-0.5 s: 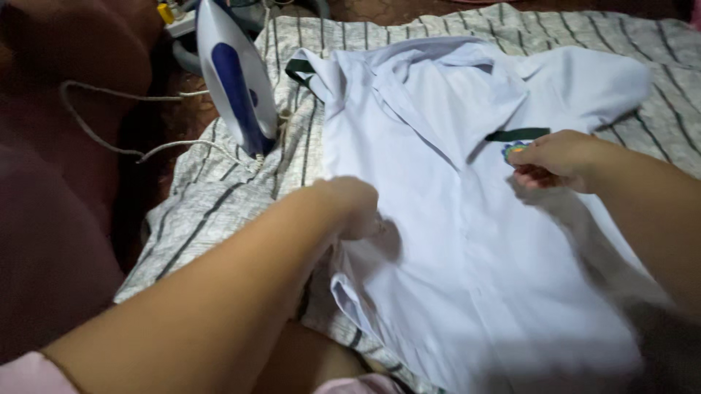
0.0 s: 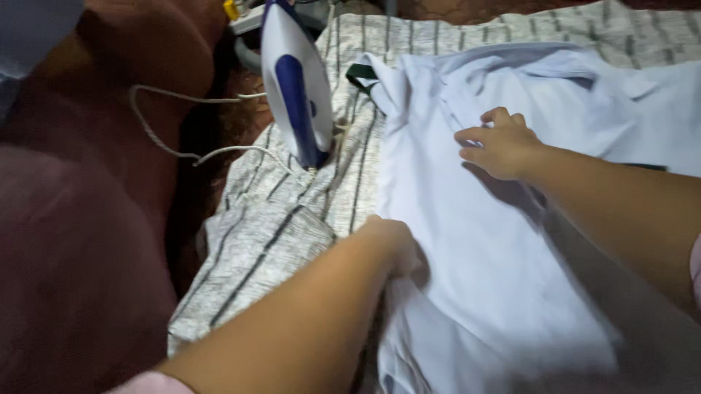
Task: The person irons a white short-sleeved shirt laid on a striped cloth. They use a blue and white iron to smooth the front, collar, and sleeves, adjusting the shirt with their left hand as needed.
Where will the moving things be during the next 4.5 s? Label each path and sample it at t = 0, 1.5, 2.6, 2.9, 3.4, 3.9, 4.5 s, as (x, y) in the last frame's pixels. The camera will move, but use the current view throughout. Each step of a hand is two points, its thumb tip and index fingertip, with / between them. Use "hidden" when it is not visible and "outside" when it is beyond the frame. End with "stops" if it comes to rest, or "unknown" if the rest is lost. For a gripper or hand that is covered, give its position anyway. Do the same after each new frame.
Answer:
white short-sleeved shirt: (526, 224) (533, 182) (542, 188) (541, 190) (537, 208) stops
blue and white iron: (297, 88) (297, 88) (297, 88) (297, 88) (312, 86) (338, 85) (505, 235)
left hand: (408, 270)/(400, 262) (404, 263)/(406, 258) (417, 201)/(417, 167) (411, 192)/(414, 159) (342, 138)/(315, 140) (356, 55)/(316, 79) (380, 229)/(371, 227)
right hand: (465, 155)/(460, 139) (543, 68)/(564, 57) (482, 198)/(505, 168) (532, 192)/(537, 175) (498, 186)/(499, 160) (392, 178)/(395, 148) (504, 185)/(504, 202)

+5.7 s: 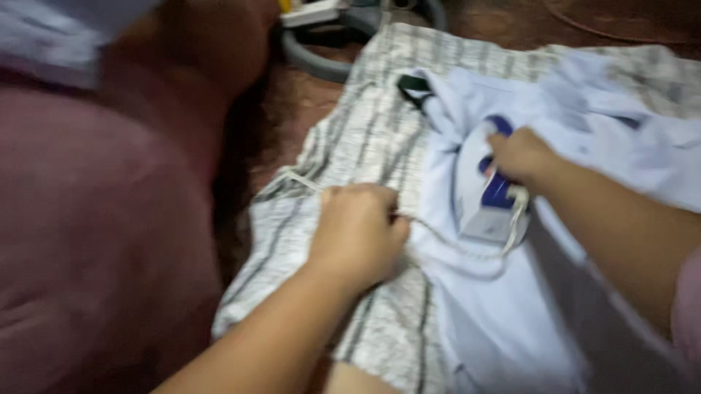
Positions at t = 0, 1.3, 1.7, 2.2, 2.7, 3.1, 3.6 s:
blue and white iron: (489, 181) (501, 254) (491, 151) (502, 120) (508, 192) (522, 217) (535, 120)
left hand: (404, 220)/(391, 221) (415, 230)/(410, 225) (424, 203)/(413, 206) (419, 190)/(410, 196) (421, 194)/(407, 200) (430, 192)/(414, 199) (428, 198)/(412, 188)
right hand: (488, 137)/(498, 165) (499, 213)/(525, 231) (489, 127)/(497, 123) (501, 83)/(508, 101) (506, 149)/(516, 177) (526, 181)/(545, 207) (536, 82)/(537, 96)

